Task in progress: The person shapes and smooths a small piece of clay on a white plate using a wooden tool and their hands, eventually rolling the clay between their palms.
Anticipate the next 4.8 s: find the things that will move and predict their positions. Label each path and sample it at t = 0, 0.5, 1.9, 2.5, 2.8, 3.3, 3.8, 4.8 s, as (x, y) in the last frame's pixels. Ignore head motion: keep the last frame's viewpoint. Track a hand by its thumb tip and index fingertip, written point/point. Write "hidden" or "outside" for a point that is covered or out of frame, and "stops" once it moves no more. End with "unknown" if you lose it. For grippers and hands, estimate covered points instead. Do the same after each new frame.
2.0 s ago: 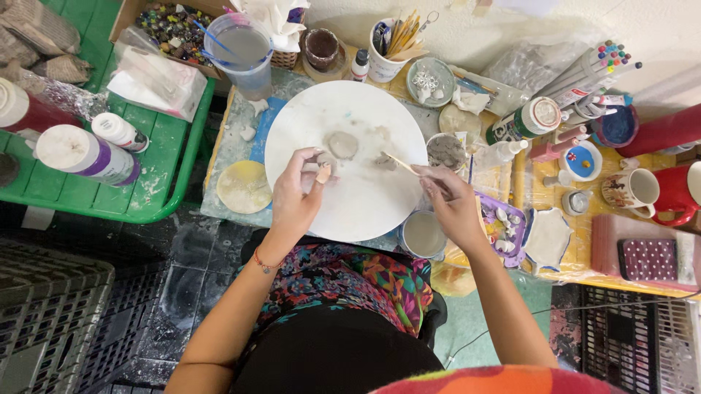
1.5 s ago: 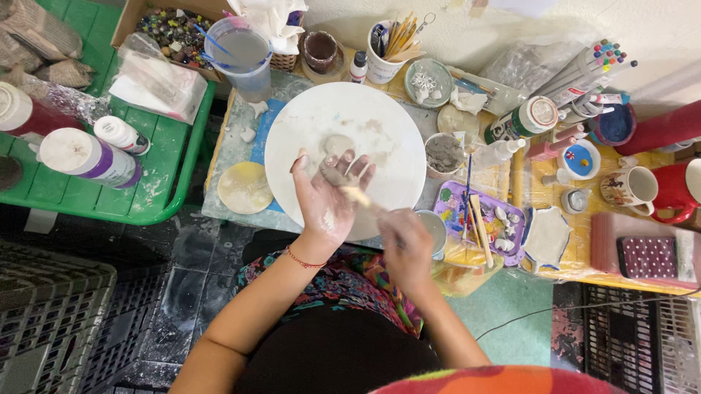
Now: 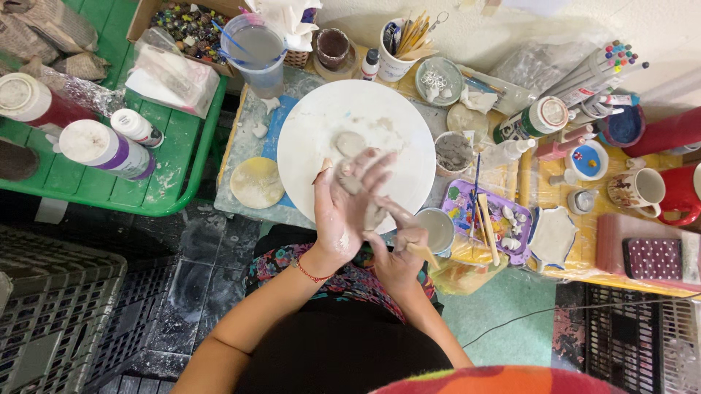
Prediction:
wooden modeling tool: (422, 252) (397, 191) (391, 204) (396, 186) (398, 186) (394, 192) (384, 199) (389, 196)
rough gray clay lump: (375, 214) (392, 191) (379, 117) stops
left hand: (327, 166)/(365, 160) (344, 171)/(330, 154) (351, 190)/(327, 177) (354, 192)/(330, 180) (360, 199)/(336, 173) (364, 192)/(334, 146) (351, 209)/(339, 156) (354, 189)/(337, 160)
right hand: (366, 229)/(400, 237) (384, 200)/(399, 183) (376, 202)/(391, 198) (400, 199)/(406, 193) (400, 197)/(406, 187) (403, 200)/(404, 194) (400, 211)/(398, 204) (404, 209)/(403, 201)

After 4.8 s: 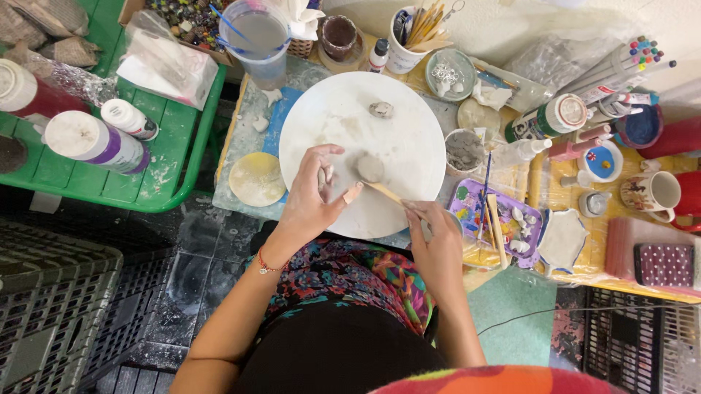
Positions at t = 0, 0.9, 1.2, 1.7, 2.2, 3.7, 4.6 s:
wooden modeling tool: (395, 198) (422, 172) (417, 164) stops
round gray clay disc: (370, 167) (380, 179) (389, 199) (428, 205) (423, 207) hidden (447, 231)
smooth oval clay lump: hidden (336, 172) (341, 187) (341, 129) (346, 126) stops
left hand: (359, 190)/(341, 159) (374, 185)/(342, 180) (380, 202)/(342, 197) (357, 135)/(338, 131) (365, 165)/(415, 156) (377, 184)/(423, 158) (386, 193)/(415, 161)
right hand: (411, 213)/(410, 204) (433, 203)/(435, 186) (403, 203)/(410, 181) (429, 210)/(431, 202) (415, 213)/(429, 202) (358, 245)/(362, 168) (506, 220)/(441, 157)

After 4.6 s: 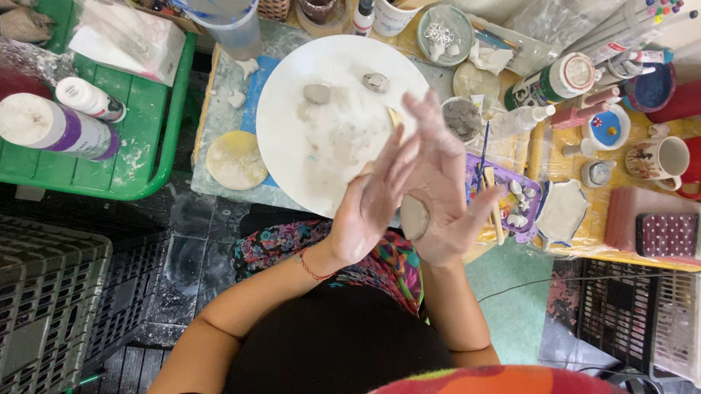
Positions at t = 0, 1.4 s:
left hand: (367, 166)/(401, 128) (390, 196)/(424, 151)
right hand: (497, 194)/(425, 122) (339, 248)/(334, 165)

